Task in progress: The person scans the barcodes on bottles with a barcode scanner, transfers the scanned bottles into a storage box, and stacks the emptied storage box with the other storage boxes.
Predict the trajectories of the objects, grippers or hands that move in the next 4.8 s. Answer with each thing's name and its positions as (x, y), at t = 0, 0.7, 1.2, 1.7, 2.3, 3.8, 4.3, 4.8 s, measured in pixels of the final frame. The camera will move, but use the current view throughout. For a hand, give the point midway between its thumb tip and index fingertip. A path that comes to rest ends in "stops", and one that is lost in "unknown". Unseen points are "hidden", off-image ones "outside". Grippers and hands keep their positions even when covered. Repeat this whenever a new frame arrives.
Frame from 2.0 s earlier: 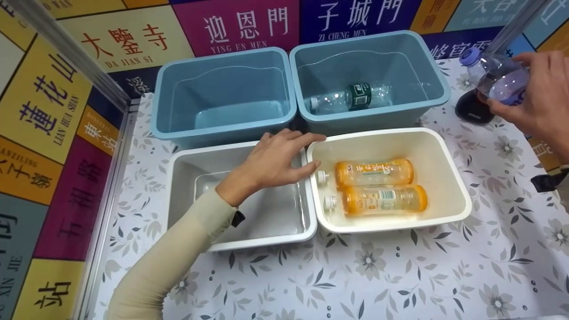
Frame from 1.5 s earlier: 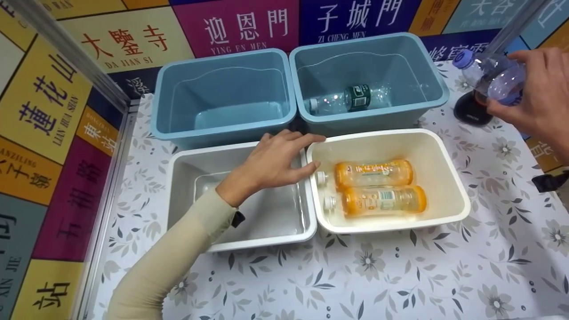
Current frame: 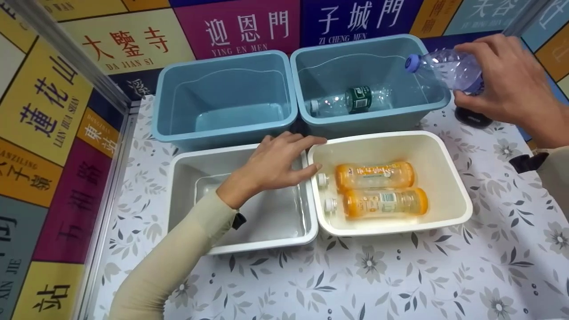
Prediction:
clear bottle with purple cap and label: (449, 70) (428, 75) (411, 81) (401, 80) (395, 81) (377, 87) (374, 87) (373, 85)
right hand: (464, 66) (441, 72) (423, 78) (414, 77) (408, 77) (388, 84) (384, 84) (382, 82)

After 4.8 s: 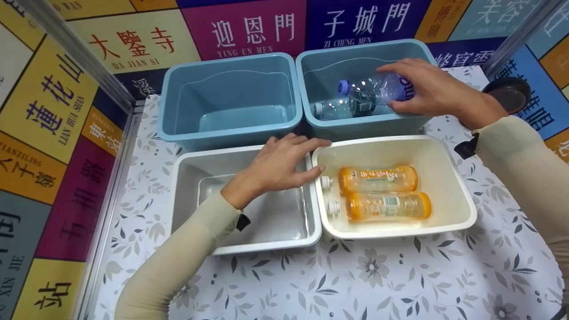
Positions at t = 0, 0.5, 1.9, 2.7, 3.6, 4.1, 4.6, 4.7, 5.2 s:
clear bottle with purple cap and label: (378, 89) (375, 109) hidden hidden hidden hidden hidden hidden hidden
right hand: (388, 86) (386, 86) (392, 88) (401, 96) (399, 114) (392, 122) (391, 129) (391, 130) (388, 137)

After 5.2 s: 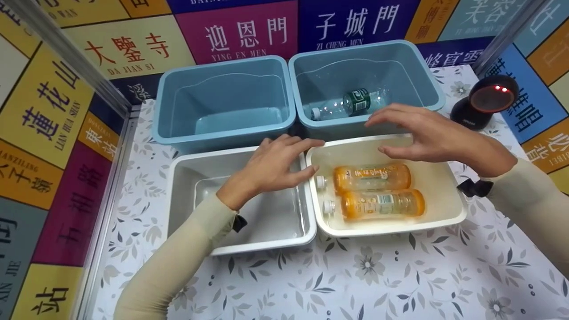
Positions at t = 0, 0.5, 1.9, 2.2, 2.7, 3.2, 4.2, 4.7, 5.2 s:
right hand: (380, 135) (380, 140) (364, 163) (360, 171) (356, 176) stops

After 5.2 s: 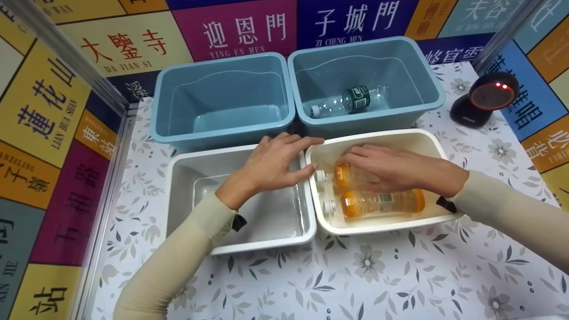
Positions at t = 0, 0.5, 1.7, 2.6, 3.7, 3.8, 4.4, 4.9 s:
orange-labeled bottle with white cap: (368, 175) (371, 168) (380, 157) (386, 150) (391, 144) (392, 144) (395, 140) (401, 134)
right hand: (354, 175) (357, 169) (372, 156) (378, 148) (384, 141) (384, 141) (388, 139) (399, 130)

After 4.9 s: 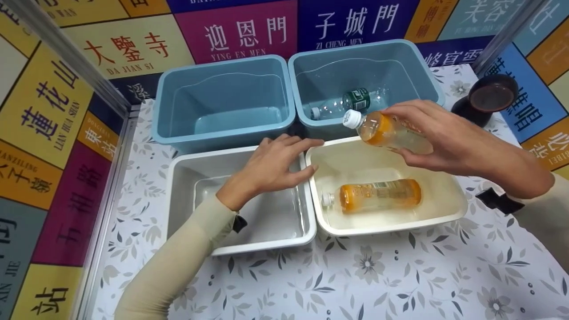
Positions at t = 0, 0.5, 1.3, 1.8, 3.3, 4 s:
orange-labeled bottle with white cap: (400, 135) (407, 128) (420, 116) (432, 110) (460, 113) (471, 108)
right hand: (398, 131) (405, 125) (417, 111) (428, 106) (462, 100) (473, 95)

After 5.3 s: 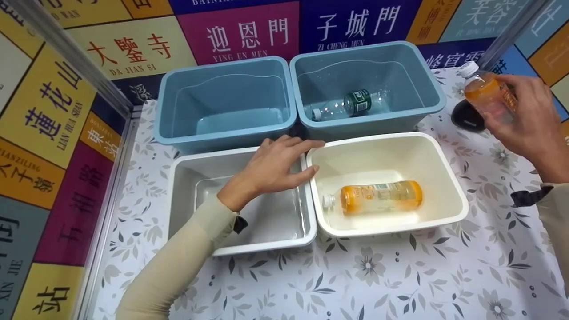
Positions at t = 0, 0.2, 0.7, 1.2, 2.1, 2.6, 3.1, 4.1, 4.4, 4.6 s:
orange-labeled bottle with white cap: (493, 101) (492, 101) (489, 100) (480, 97) (459, 92) (444, 89) (428, 90) (396, 86) (390, 84) (384, 83)
right hand: (499, 92) (498, 92) (495, 93) (487, 90) (464, 87) (449, 87) (430, 90) (397, 86) (391, 85) (386, 84)

